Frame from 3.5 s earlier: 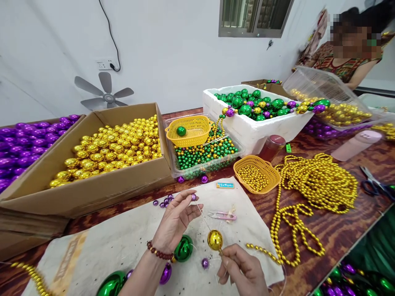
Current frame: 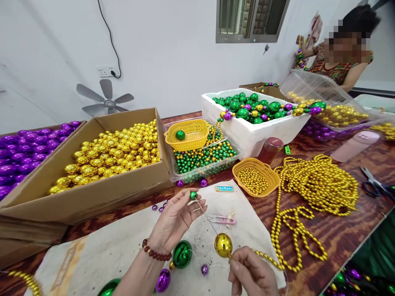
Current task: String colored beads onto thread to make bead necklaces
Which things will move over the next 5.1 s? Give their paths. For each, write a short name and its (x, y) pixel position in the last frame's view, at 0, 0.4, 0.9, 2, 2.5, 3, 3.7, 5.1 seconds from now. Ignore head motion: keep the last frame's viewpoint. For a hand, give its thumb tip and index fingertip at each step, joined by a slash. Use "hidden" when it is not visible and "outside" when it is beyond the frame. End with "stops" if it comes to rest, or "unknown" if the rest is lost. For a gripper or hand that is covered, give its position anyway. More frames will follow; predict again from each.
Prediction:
long beading needle: (207, 218) (209, 220) (203, 214) (203, 218) (203, 218) (204, 218) (202, 216) (197, 221)
large gold bead: (223, 245) (222, 244) (215, 236) (215, 239) (214, 239) (215, 237) (215, 241) (209, 247)
small green bead: (193, 196) (195, 197) (209, 226) (209, 228) (209, 228) (208, 227) (210, 229) (204, 235)
large purple bead: (180, 183) (180, 183) (180, 183) (180, 183) (181, 184) (182, 192) (188, 199) (182, 197)
left hand: (190, 193)/(196, 190) (193, 195)/(199, 192) (172, 208)/(173, 197) (183, 214)/(187, 209) (183, 188)/(181, 184) (184, 193)/(183, 188) (189, 201)/(188, 192) (179, 196)/(183, 188)
right hand: (233, 258)/(232, 272) (231, 254)/(231, 269) (222, 246)/(222, 256) (222, 248)/(222, 259) (222, 249)/(222, 259) (222, 246)/(222, 256) (222, 250)/(222, 260) (216, 256)/(215, 269)

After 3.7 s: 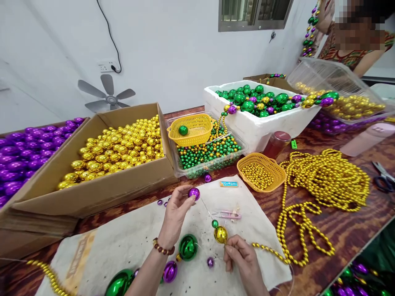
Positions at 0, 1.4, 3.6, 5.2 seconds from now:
long beading needle: (207, 210) (203, 216) (199, 204) hidden
large gold bead: (220, 235) (215, 241) (210, 236) hidden
small green bead: (215, 224) (210, 230) (206, 224) hidden
large purple bead: (194, 194) (188, 192) (196, 206) hidden
left hand: (194, 196)/(193, 187) (184, 191)/(187, 184) (196, 209)/(195, 200) (198, 164)/(204, 164)
right hand: (228, 244)/(228, 253) (222, 250)/(221, 262) (214, 243)/(213, 252) unknown

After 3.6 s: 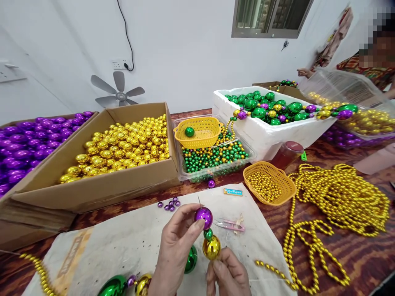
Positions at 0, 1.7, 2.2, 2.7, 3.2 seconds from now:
long beading needle: (202, 212) hidden (211, 201) (217, 223) hidden
large gold bead: (212, 247) hidden (231, 239) (221, 242) hidden
small green bead: (208, 234) hidden (224, 226) (218, 228) hidden
large purple bead: (204, 218) hidden (217, 212) (216, 214) hidden
small gold bead: hidden (207, 174) (207, 188) (215, 202) hidden
left hand: (202, 219)/(200, 208) (206, 169)/(212, 169) (205, 183)/(212, 184) (214, 200)/(219, 198) (259, 247)/(255, 224)

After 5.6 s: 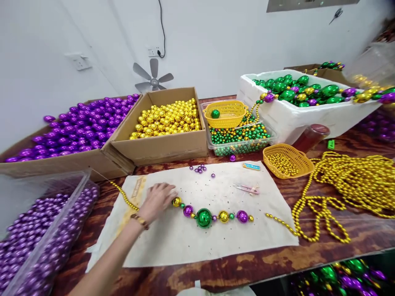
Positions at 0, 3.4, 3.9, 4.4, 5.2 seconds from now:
large green oval bead: (215, 113) (239, 146) (238, 147) (252, 165) hidden
partly strung multicolor necklace: (188, 210) (206, 202) stops
left hand: (180, 194)/(181, 188) (233, 144)/(237, 141) (232, 145)/(235, 139) (248, 167)/(250, 152) (230, 133)/(231, 135)

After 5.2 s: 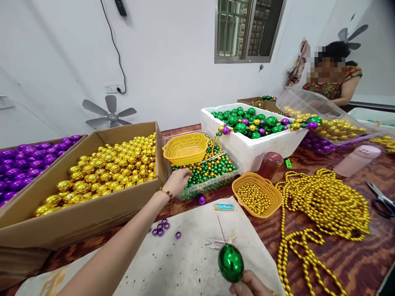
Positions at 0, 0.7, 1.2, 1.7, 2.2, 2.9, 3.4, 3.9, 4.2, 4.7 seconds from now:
long beading needle: hidden hidden (219, 236) (203, 245) (206, 246) (206, 248) (205, 247) (191, 252) (191, 251) (199, 145)
small light purple bead: (178, 235) (178, 235) (178, 235) (187, 227) (191, 228) (192, 226) (196, 235) (200, 263) (209, 270) (224, 281)
large green oval bead: hidden hidden (228, 262) (220, 271) (223, 275) (223, 275) (215, 266) (207, 275) (213, 286) outside
left hand: (193, 179)/(195, 179) (195, 182)/(194, 180) (187, 210)/(191, 211) (185, 226)/(188, 222) (188, 227)/(192, 222) (189, 224)/(193, 221) (193, 231)/(196, 224) (184, 238)/(185, 238) (179, 242)/(182, 238) (240, 286)/(245, 261)

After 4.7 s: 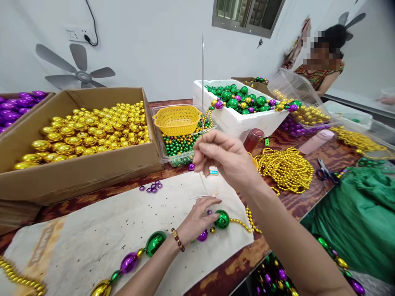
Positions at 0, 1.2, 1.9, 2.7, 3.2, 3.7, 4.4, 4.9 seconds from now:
long beading needle: (203, 90) (273, 135) (225, 169) hidden hidden hidden (177, 190) (176, 193)
large green oval bead: (221, 220) (215, 225) stops
large gold bead: hidden hidden hidden hidden (124, 125) (159, 162) (163, 164) (164, 171)
left hand: (219, 215)/(223, 201) (202, 205)/(208, 206) (191, 171)/(196, 166) (130, 136)/(128, 134) (120, 122)/(129, 120) (153, 156)/(161, 156) (157, 160)/(165, 155) (157, 166)/(166, 161)
right hand: (199, 145)/(196, 149) (284, 123)/(281, 117) (224, 191)/(220, 193) unknown

